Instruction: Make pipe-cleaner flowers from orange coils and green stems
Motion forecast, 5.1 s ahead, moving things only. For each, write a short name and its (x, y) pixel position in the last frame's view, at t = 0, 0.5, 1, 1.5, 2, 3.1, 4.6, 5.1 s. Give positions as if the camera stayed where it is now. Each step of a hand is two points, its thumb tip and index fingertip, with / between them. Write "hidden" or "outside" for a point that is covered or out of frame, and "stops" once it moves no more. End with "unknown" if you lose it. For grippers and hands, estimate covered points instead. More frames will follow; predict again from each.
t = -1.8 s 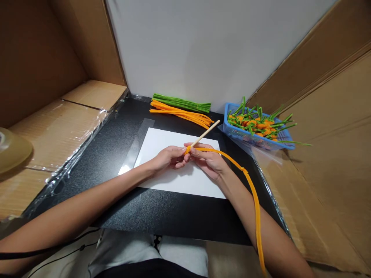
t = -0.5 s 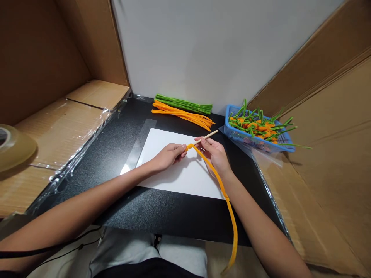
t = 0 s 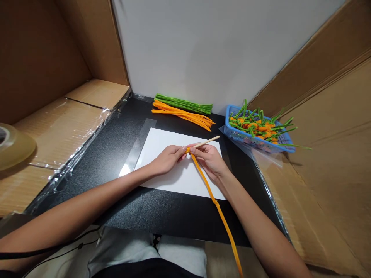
long orange pipe cleaner: (217, 205) (213, 204) (214, 204) (207, 201) (216, 194) (207, 192) stops
left hand: (189, 146)/(183, 160) (183, 149)/(180, 155) (184, 149)/(181, 149) (183, 144)/(180, 153) (188, 150)/(177, 156) (187, 138)/(177, 149) (187, 144)/(179, 155) (185, 143)/(178, 155)
right hand: (191, 148)/(188, 147) (193, 145)/(191, 144) (192, 144)/(190, 144) (190, 153)/(189, 145) (193, 155)/(189, 147) (193, 149)/(195, 139) (194, 143)/(193, 146) (191, 148)/(190, 146)

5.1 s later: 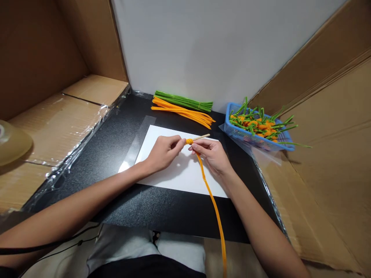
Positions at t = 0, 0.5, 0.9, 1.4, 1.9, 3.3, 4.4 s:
thin wooden stick: (194, 140) (204, 141) (209, 137) (202, 138) (201, 139) (197, 139) (196, 141)
long orange pipe cleaner: (209, 191) (212, 193) (214, 193) (209, 193) (209, 194) (218, 190) (218, 193)
left hand: (185, 140)/(177, 153) (185, 140)/(174, 149) (189, 136)/(184, 149) (185, 144)/(179, 145) (187, 144)/(180, 154) (186, 145)/(185, 144) (187, 140)/(185, 142)
right hand: (191, 145)/(190, 144) (191, 148)/(191, 140) (195, 143)/(196, 139) (193, 143)/(193, 142) (192, 147)/(191, 144) (194, 142)/(196, 136) (189, 148)/(188, 142)

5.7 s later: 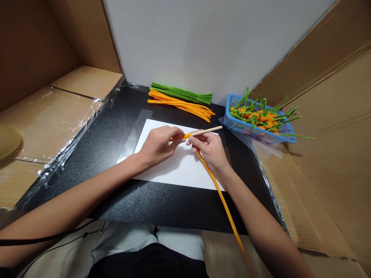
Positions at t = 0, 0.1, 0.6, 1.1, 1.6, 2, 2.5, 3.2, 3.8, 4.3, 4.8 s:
thin wooden stick: (194, 134) (195, 133) (198, 136) (197, 139) (197, 137) (196, 143) (197, 138) (195, 138) (193, 140) (193, 140) (192, 143)
long orange pipe cleaner: (218, 188) (218, 188) (221, 185) (219, 185) (216, 185) (215, 180) (208, 179) (209, 172) (206, 168) (204, 168) (203, 165)
left hand: (184, 138)/(183, 138) (184, 139)/(183, 137) (190, 143)/(188, 144) (192, 144)/(187, 152) (189, 148)/(186, 142) (190, 146)/(186, 154) (184, 142)/(182, 143) (189, 146)/(184, 142) (191, 144)/(183, 153) (191, 141)/(182, 151) (194, 142)/(178, 152)
right hand: (188, 138)/(187, 135) (187, 141)/(187, 134) (190, 143)/(190, 138) (190, 146)/(187, 137) (189, 142)/(190, 141) (190, 150)/(187, 141) (189, 143)/(190, 141) (188, 144)/(190, 142) (189, 148)/(188, 140) (185, 144)/(185, 141) (185, 148)/(186, 146)

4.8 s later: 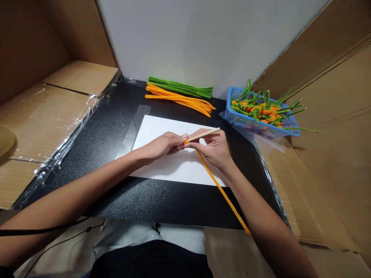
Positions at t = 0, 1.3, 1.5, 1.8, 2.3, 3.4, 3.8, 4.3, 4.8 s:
thin wooden stick: (191, 139) (191, 133) stops
long orange pipe cleaner: (203, 161) (200, 153) (200, 152) (196, 150) (197, 147) (189, 132) (190, 134) (189, 134) (189, 131)
left hand: (193, 137)/(177, 149) (187, 133)/(184, 146) (187, 140)/(185, 135) (181, 133)/(179, 136) (186, 137)/(184, 135) (182, 134)/(179, 136) (186, 136)/(181, 140) (187, 131)/(181, 146) (182, 134)/(180, 135)
right hand: (184, 144)/(185, 142) (189, 136)/(188, 132) (188, 135)/(188, 133) (186, 137)/(186, 131) (187, 136)/(187, 133) (187, 138)/(187, 129) (188, 138)/(188, 134) (189, 138)/(189, 127) (189, 137)/(189, 131)

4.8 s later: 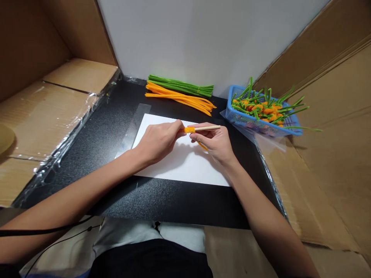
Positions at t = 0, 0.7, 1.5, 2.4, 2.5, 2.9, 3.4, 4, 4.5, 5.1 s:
left hand: (182, 132)/(180, 134) (185, 133)/(180, 134) (186, 133)/(180, 137) (188, 132)/(180, 139) (189, 132)/(181, 145) (186, 133)/(178, 133) (189, 128)/(181, 145) (186, 126)/(180, 143) (188, 130)/(179, 138) (185, 132)/(179, 133)

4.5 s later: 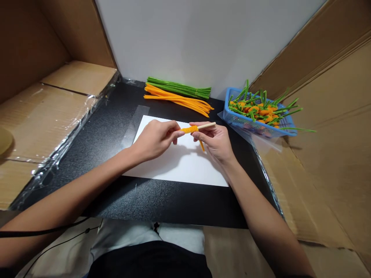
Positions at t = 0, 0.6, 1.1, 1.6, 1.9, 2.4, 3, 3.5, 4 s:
left hand: (186, 131)/(178, 139) (183, 133)/(178, 134) (188, 136)/(182, 137) (176, 135)/(179, 127) (178, 130)/(175, 131) (181, 129)/(177, 142) (180, 127)/(171, 133) (182, 132)/(173, 149) (175, 128)/(173, 131)
right hand: (192, 135)/(192, 128) (189, 133)/(190, 132) (190, 134)/(192, 131) (192, 129)/(191, 126) (194, 127)/(194, 127) (196, 129)/(195, 126) (194, 129)/(192, 121) (191, 135)/(193, 130) (193, 132)/(195, 135)

